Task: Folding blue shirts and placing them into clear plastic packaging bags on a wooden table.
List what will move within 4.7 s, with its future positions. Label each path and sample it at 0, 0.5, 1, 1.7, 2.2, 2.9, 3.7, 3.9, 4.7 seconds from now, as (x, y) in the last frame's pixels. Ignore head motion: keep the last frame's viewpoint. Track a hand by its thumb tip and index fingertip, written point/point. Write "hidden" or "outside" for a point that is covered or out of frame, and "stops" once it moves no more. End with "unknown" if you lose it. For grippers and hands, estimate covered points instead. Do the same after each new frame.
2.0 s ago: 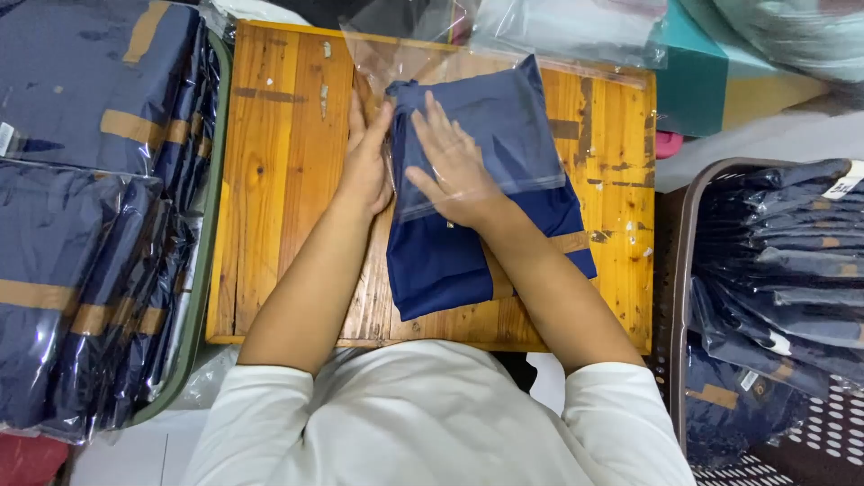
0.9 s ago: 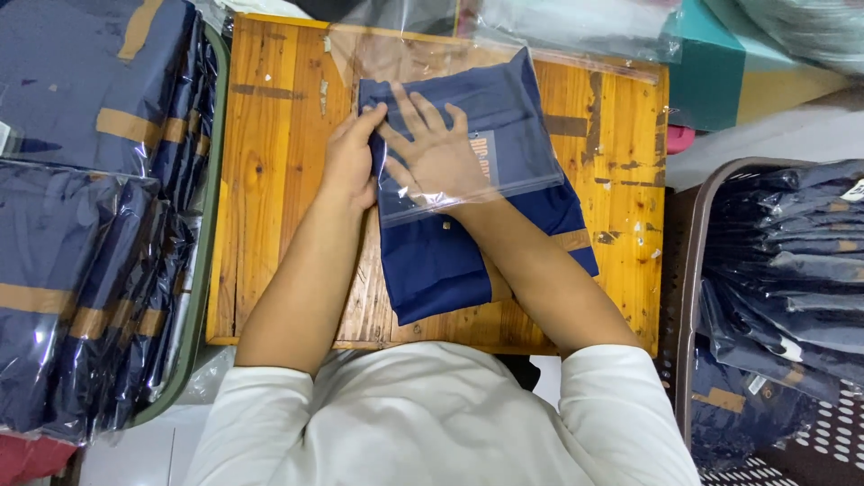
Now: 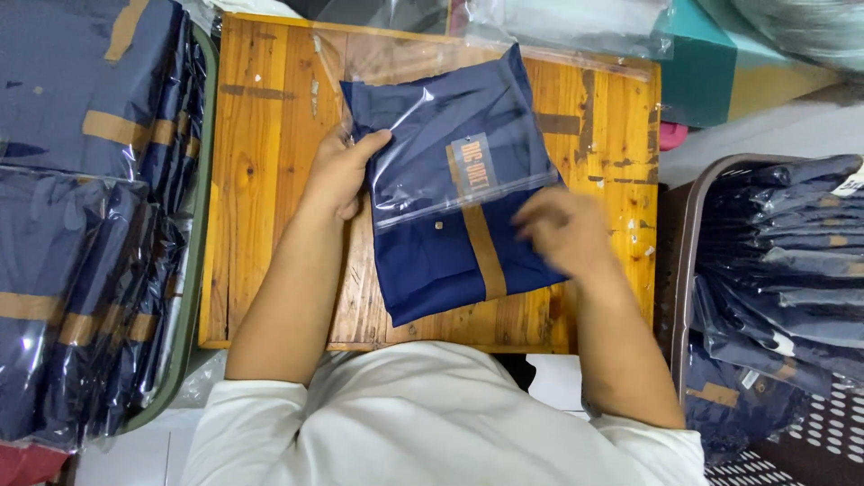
folded navy blue shirt with brown trim: (456, 189) (464, 187) (457, 214) (460, 217) (453, 214) (453, 215) (453, 230) (453, 233) (447, 186)
clear plastic packaging bag: (435, 115) (449, 108) (455, 126) (470, 123) (453, 118) (455, 122) (460, 127) (463, 127) (449, 108)
left hand: (394, 128)/(372, 121) (410, 118)/(368, 94) (393, 167)/(393, 168) (424, 107)/(398, 112) (407, 128)/(398, 117) (402, 114)/(388, 127) (395, 170)/(373, 144) (398, 174)/(376, 148) (383, 160)/(366, 148)
right hand: (539, 231)/(513, 219) (528, 165)/(534, 169) (546, 144)/(558, 148) (542, 114)/(539, 118) (532, 121)/(537, 123) (546, 110)/(538, 120) (518, 188)/(547, 175) (514, 188)/(543, 170) (527, 190)/(556, 161)

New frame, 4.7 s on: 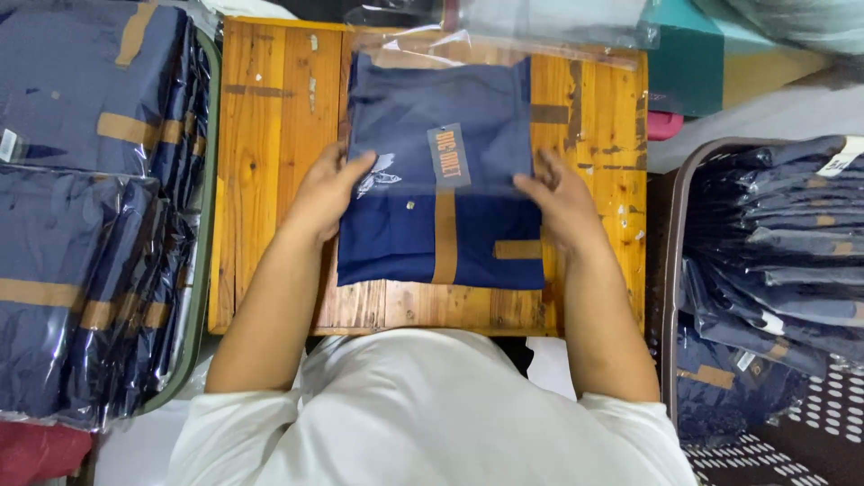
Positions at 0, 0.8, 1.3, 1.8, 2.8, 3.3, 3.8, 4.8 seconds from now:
folded navy blue shirt with brown trim: (440, 175) (443, 174) (442, 166) (444, 161) (446, 127) (449, 119) (455, 112) (459, 114)
clear plastic packaging bag: (440, 101) (442, 118) (443, 117) (443, 117) (446, 94) (444, 90) (464, 89) (475, 104)
left hand: (378, 151)/(363, 141) (381, 271)/(350, 241) (431, 284)/(424, 230) (417, 250)/(408, 236) (472, 161)/(481, 153) (376, 109)/(377, 105) (426, 132)/(378, 110) (413, 139)/(429, 139)
right hand: (517, 178)/(546, 150) (512, 231)/(533, 232) (420, 284)/(445, 227) (443, 240)/(452, 233) (475, 203)/(470, 185) (490, 198)/(480, 177) (501, 195)/(489, 174) (510, 186)/(493, 165)

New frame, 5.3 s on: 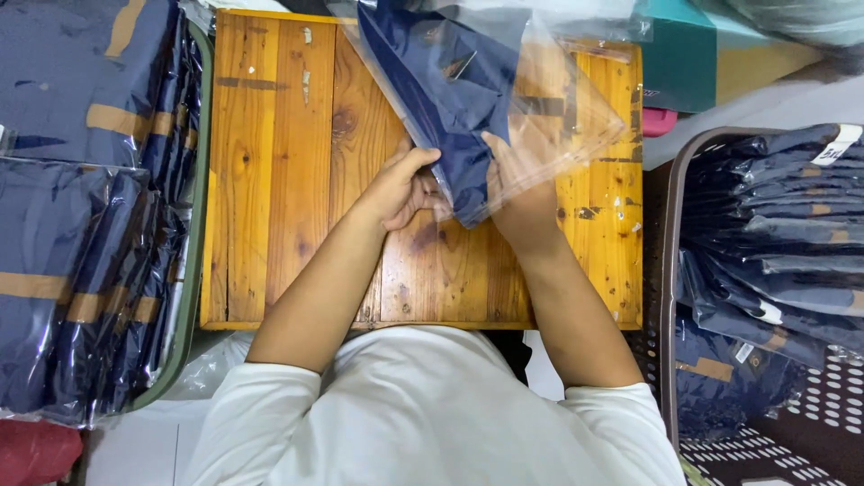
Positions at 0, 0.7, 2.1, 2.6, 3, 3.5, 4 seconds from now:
folded navy blue shirt with brown trim: (445, 92) (427, 70) (440, 103) stops
clear plastic packaging bag: (475, 94) (460, 81) (440, 103) stops
left hand: (437, 152)/(427, 133) (429, 154)/(452, 163) (379, 143)/(391, 154) (380, 123)/(395, 133) (372, 142)/(377, 145) (401, 174)/(338, 119) (379, 161)/(387, 156)
right hand: (498, 153)/(485, 131) (474, 117)/(478, 84) (459, 163)/(480, 121) (376, 231)/(385, 144) (387, 246)/(370, 175) (410, 239)/(414, 158) (420, 173)/(426, 132)

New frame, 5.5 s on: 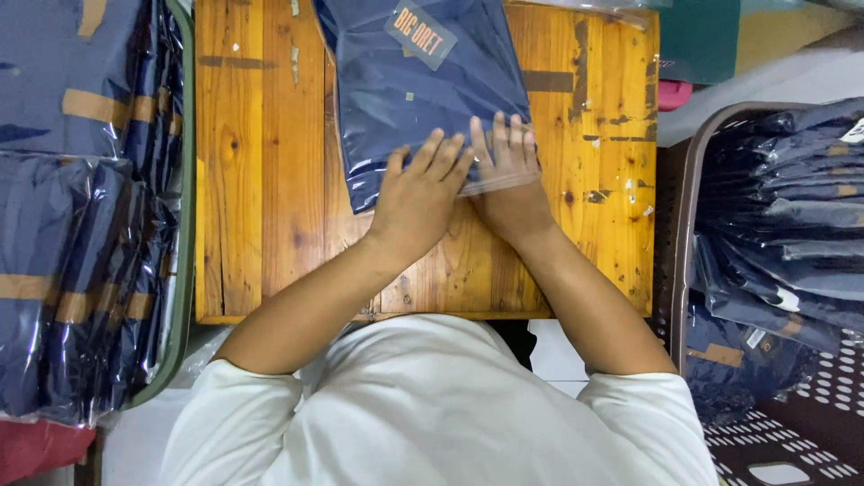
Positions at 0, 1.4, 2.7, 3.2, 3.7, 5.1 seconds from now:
folded navy blue shirt with brown trim: (429, 88) (435, 114) (427, 107) (423, 102) (428, 105) (432, 107)
clear plastic packaging bag: (429, 88) (435, 107) (426, 104) (423, 102) (431, 110) (434, 112)
left hand: (455, 197)/(471, 153) (523, 222)/(542, 186) (375, 156)/(363, 131) (379, 159)/(364, 135) (399, 164)/(343, 122) (469, 251)/(500, 194)
right hand: (465, 177)/(472, 122) (379, 42)/outside (352, 93)/(339, 53) (347, 74)/(335, 36) (420, 59)/(453, 17) (458, 246)/(471, 193)

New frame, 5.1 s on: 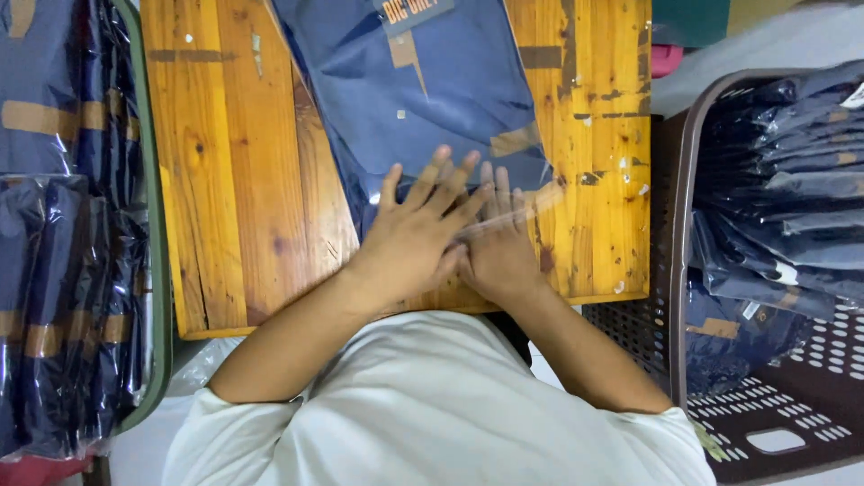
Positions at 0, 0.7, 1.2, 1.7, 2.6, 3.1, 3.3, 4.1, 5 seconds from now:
folded navy blue shirt with brown trim: (412, 97) (421, 91) (413, 96) (416, 95) (411, 100) (409, 96) (408, 94) (412, 93) (307, 169)
clear plastic packaging bag: (414, 103) (421, 97) (415, 102) (418, 101) (414, 109) (410, 105) (409, 103) (415, 99) (313, 173)
left hand: (461, 250)/(490, 189) (479, 241)/(494, 223) (461, 251)/(466, 181) (475, 280)/(472, 197) (393, 61)/(346, 4) (416, 41)/outside (414, 39)/outside (338, 147)/(301, 87) (298, 203)/(327, 164)
right hand: (449, 243)/(459, 186) (458, 195)/(453, 142) (464, 232)/(495, 179) (576, 213)/(563, 208) (495, 49)/(509, 2) (416, 36)/outside (417, 34)/outside (431, 241)/(412, 167) (446, 252)/(437, 198)

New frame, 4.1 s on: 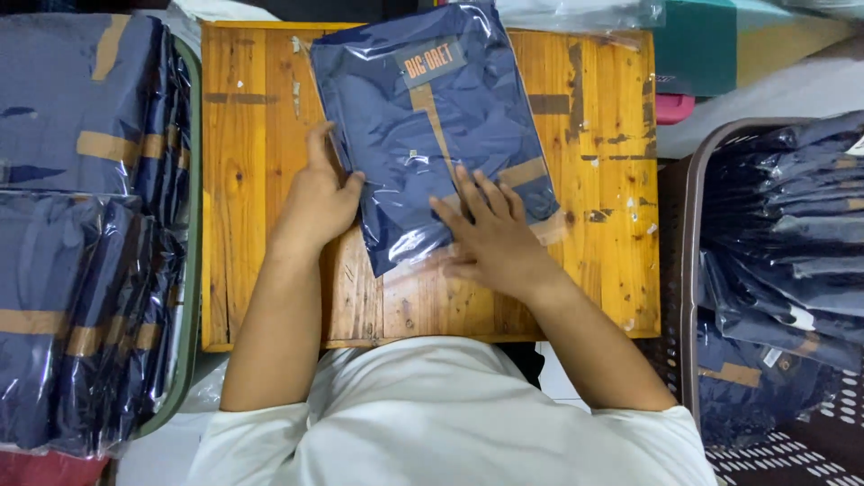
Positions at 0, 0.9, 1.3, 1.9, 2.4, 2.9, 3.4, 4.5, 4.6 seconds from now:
folded navy blue shirt with brown trim: (432, 135) (335, 197) (379, 207) (418, 191) (415, 187) (408, 187) (406, 184) (411, 177) (411, 178)
clear plastic packaging bag: (435, 140) (339, 200) (386, 207) (425, 191) (420, 188) (414, 187) (411, 184) (419, 179) (419, 179)
left hand: (363, 180)/(334, 128) (325, 224)/(352, 193) (431, 103)/(405, 124) (428, 185)/(407, 115) (441, 167)/(382, 102) (491, 105)/(488, 81) (517, 91)/(495, 111) (533, 103)/(533, 80) (539, 163)/(537, 104)
right hand: (444, 270)/(429, 200) (455, 277)/(448, 228) (508, 192)/(502, 170) (537, 187)/(546, 180) (523, 173)/(523, 159) (521, 122)/(532, 115) (515, 122)/(516, 114) (529, 167)/(523, 152) (534, 197)/(537, 180)

